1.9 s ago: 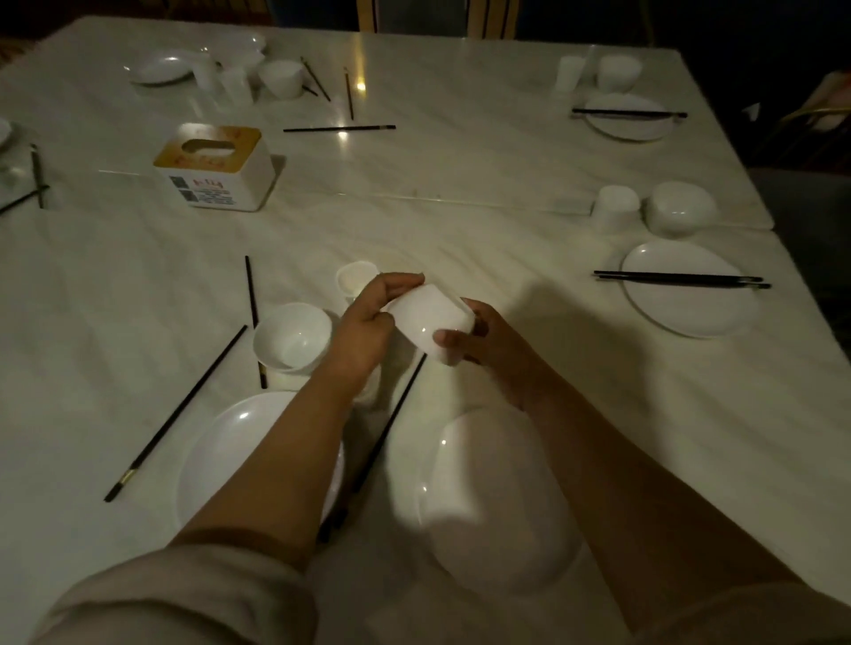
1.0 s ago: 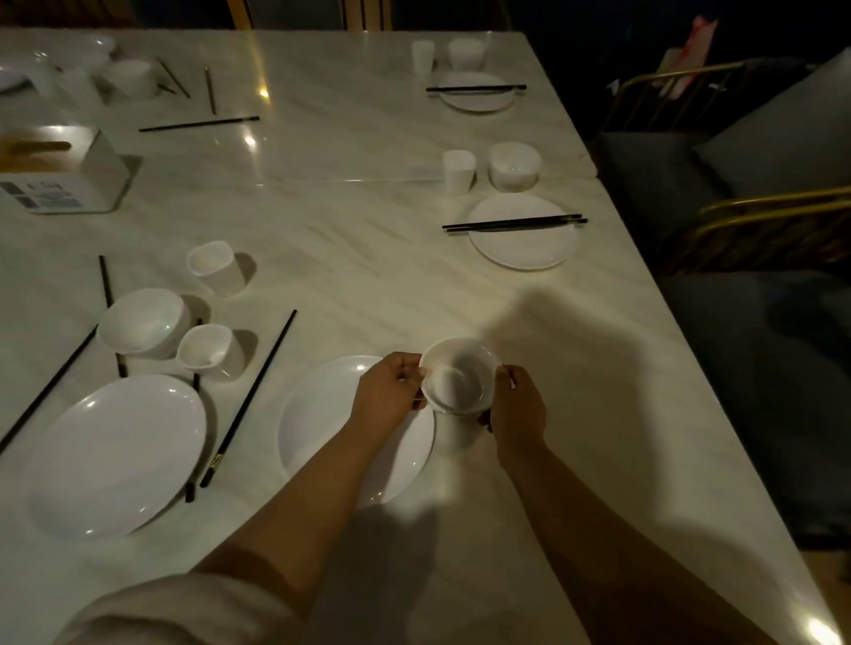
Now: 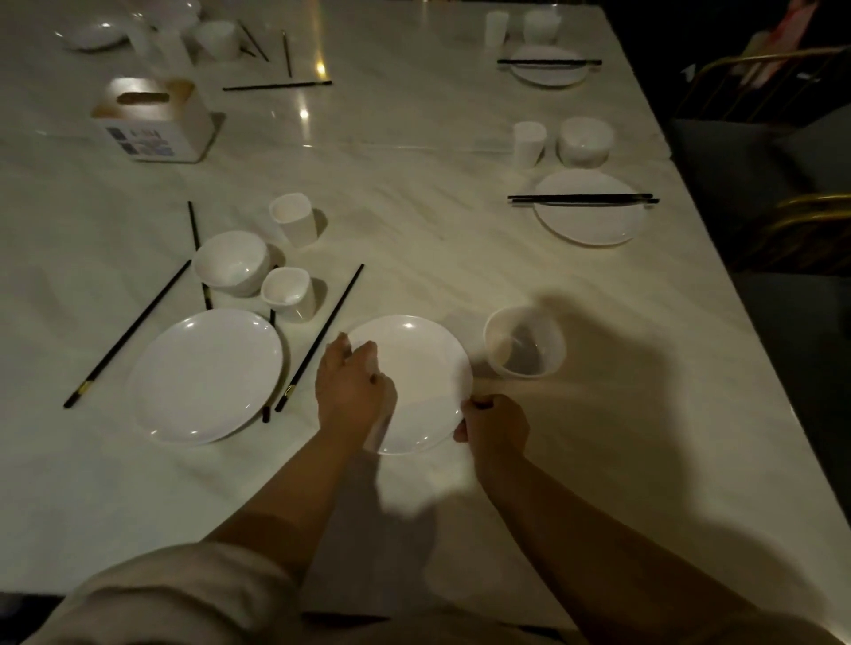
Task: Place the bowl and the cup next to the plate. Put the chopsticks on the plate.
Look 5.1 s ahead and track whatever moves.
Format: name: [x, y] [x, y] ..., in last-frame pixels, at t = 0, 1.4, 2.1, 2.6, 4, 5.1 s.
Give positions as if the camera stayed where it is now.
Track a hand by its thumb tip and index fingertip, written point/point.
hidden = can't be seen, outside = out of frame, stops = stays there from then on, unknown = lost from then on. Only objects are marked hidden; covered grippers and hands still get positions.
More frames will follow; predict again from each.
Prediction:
small white cup: [289, 293] [289, 293] [303, 264] [438, 264] [480, 278] [480, 278]
black chopstick with gold band: [320, 336] [320, 336] [320, 336] [320, 336] [333, 310] [395, 381]
left hand: [374, 380]/[372, 358] [389, 315]/[391, 287] [325, 268]/[297, 236] [429, 286]/[426, 255] [331, 309]/[327, 304] [334, 357]/[343, 340]
right hand: [467, 398]/[464, 408] [448, 329]/[450, 303] [351, 298]/[354, 256] [439, 291]/[449, 248] [378, 324]/[373, 303] [390, 374]/[400, 374]

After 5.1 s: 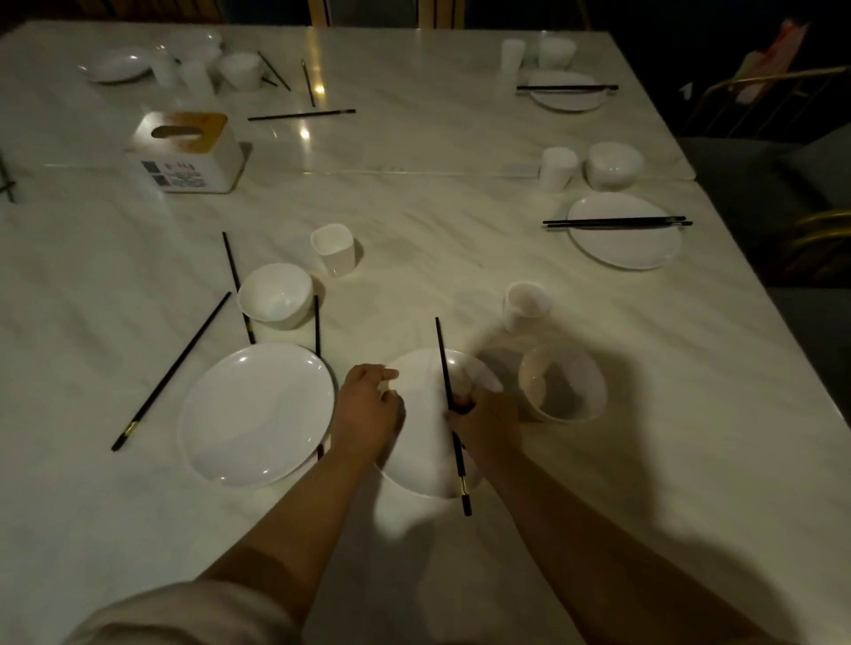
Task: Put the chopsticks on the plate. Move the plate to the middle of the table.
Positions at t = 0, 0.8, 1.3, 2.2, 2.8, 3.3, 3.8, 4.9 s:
black chopstick with gold band: [318, 366] [320, 308] [355, 340] [458, 410] [449, 408] stops
round white plate: [258, 414] [258, 414] [258, 414] [258, 414] [258, 414] [270, 415] [264, 418] [86, 387]
left hand: [388, 392]/[395, 374] [324, 328]/[323, 310] [364, 310]/[350, 306] [395, 382]/[403, 368] [345, 370]/[362, 368] [207, 362]/[225, 351] [197, 382]/[207, 366] outside/[20, 356]
right hand: [447, 408]/[456, 408] [397, 362]/[398, 357] [402, 346]/[400, 339] [460, 396]/[462, 394] [407, 376]/[406, 387] [304, 373]/[301, 367] [299, 382]/[312, 352] [138, 369]/[138, 343]

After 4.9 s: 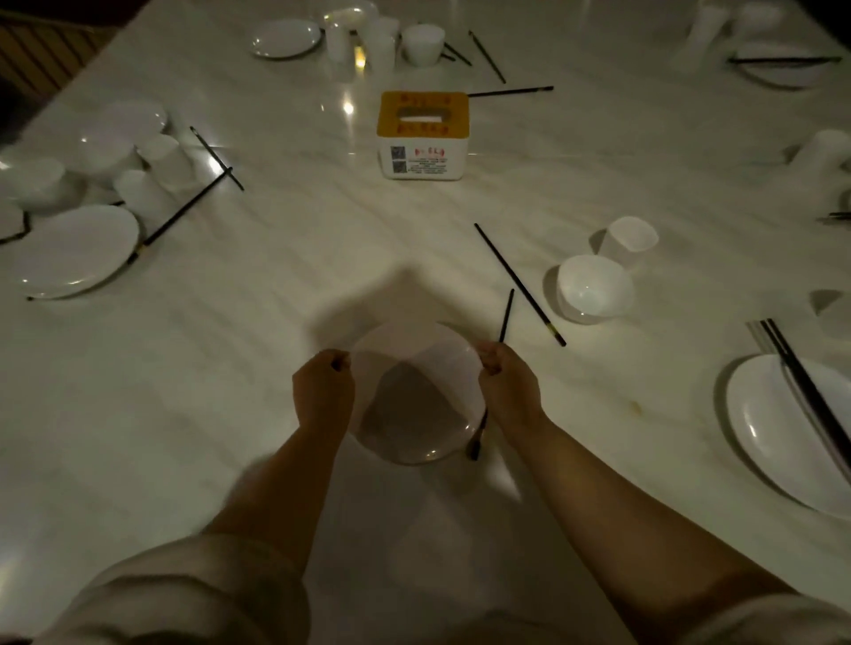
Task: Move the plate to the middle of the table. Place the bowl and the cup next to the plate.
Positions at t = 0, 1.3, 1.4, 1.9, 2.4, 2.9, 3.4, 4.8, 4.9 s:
white bowl: [594, 289] [598, 288] [600, 295] [562, 362] stops
black chopstick with gold band: [496, 366] [496, 366] [496, 366] [496, 366] [496, 366] [493, 368] [489, 275] [438, 367] [438, 367]
black chopstick with gold band: [520, 285] [520, 285] [520, 285] [520, 285] [520, 285] [520, 285] [520, 285] [510, 270] [510, 272]
left hand: [336, 361]/[343, 357] [556, 300]/[572, 281] [548, 303]/[564, 291] [502, 355]/[524, 347] [501, 320]/[504, 317] [508, 318]/[496, 321] [480, 220]/[471, 221] [484, 268]/[496, 267] [489, 266]/[499, 265]
right hand: [493, 376]/[476, 347] [619, 301]/[612, 285] [621, 312]/[618, 293] [591, 380]/[599, 360] [588, 348]/[607, 331] [556, 314]/[549, 313] [494, 289]/[491, 278] [545, 288]/[534, 286] [543, 284]/[537, 283]

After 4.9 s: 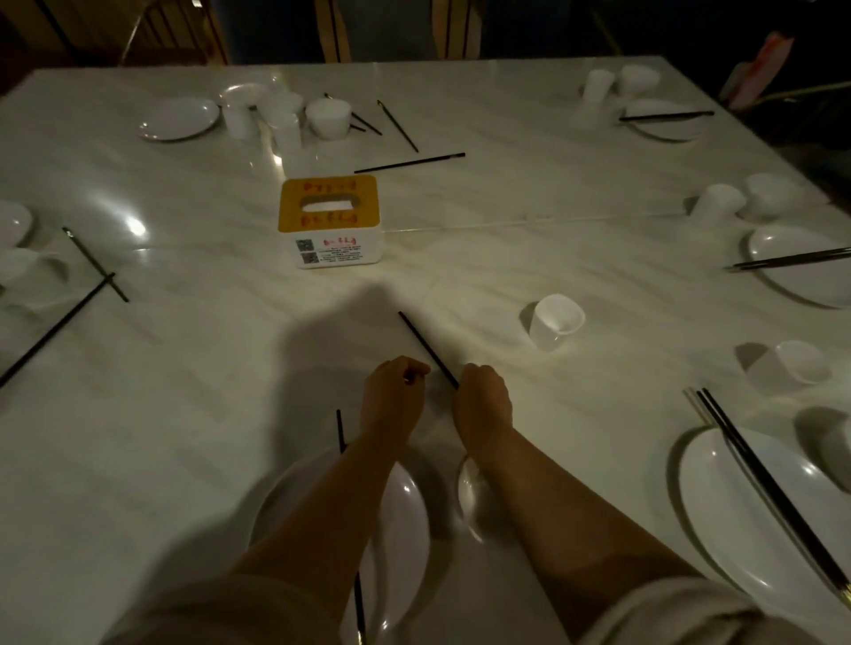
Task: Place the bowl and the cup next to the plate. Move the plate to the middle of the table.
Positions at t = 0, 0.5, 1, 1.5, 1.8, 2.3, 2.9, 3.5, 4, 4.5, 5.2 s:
small white cup: [556, 321] [556, 321] [556, 321] [556, 321] [556, 321] [556, 321] [556, 321] [556, 321] [547, 325] [464, 395] [444, 411]
black chopstick with gold band: [352, 532] [352, 532] [315, 533] [331, 547] [340, 539] [328, 486] stops
black chopstick with gold band: [441, 364] [416, 369] [358, 530] [357, 528] [352, 534] [334, 487] stops
left hand: [413, 373]/[425, 369] [386, 357]/[393, 357] [323, 467]/[319, 464] [333, 500]/[323, 485] [334, 499]/[325, 478] [366, 494]/[378, 477] [451, 490]/[461, 491] [511, 362]/[522, 355] [530, 326]/[537, 315] [431, 393]/[442, 384] [385, 405]/[406, 386]
right hand: [475, 385]/[469, 380] [420, 396]/[428, 395] [358, 520]/[363, 525] [343, 554]/[354, 565] [337, 564]/[348, 584] [430, 505]/[418, 505] [529, 496]/[511, 475] [556, 371]/[571, 347] [530, 340]/[569, 305] [440, 418]/[476, 375] [418, 431]/[431, 389]

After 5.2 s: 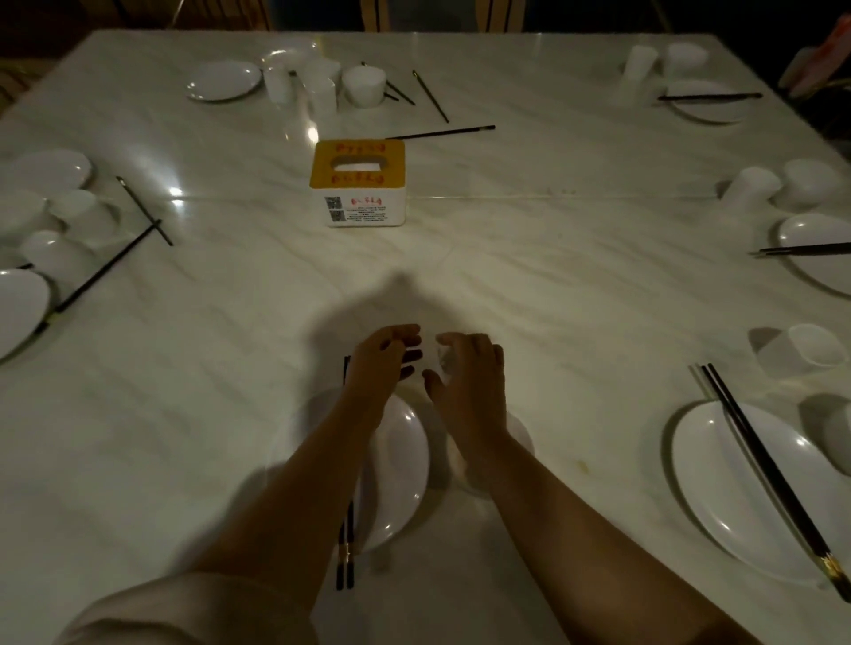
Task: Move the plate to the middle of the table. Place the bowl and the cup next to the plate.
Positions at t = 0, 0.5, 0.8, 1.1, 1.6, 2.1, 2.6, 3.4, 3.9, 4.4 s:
left hand: [397, 345]/[417, 331] [176, 387]/[201, 367] [37, 403]/[66, 385] outside outside outside outside outside outside outside
right hand: [425, 371]/[441, 335] [228, 396]/[216, 382] [97, 405]/[76, 391] [27, 402]/[13, 388] outside outside outside outside outside outside

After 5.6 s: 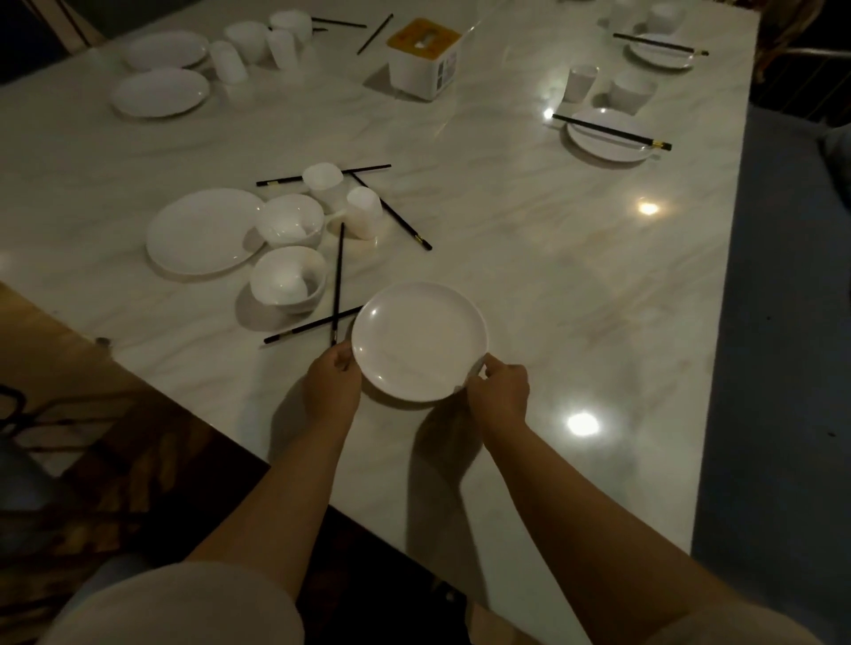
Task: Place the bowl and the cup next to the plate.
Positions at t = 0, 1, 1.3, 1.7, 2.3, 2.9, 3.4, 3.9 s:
white bowl: [289, 278] [317, 276] [418, 284] [520, 360] [506, 371] [531, 370] stops
small white cup: [363, 211] [363, 211] [363, 211] [363, 211] [363, 211] [363, 211] [364, 211] [392, 204]
left hand: [361, 356]/[359, 342] [275, 272]/[286, 255] [376, 271]/[382, 248] [480, 343]/[493, 327] [471, 354]/[479, 338] [425, 297]/[441, 284] [354, 241]/[363, 232] [350, 235]/[358, 242]
right hand: [476, 371]/[475, 367] [339, 278]/[343, 263] [441, 291]/[451, 279] [547, 382]/[545, 358] [537, 388]/[540, 368] [475, 318]/[475, 305] [362, 200]/[379, 180] [366, 188]/[383, 161]

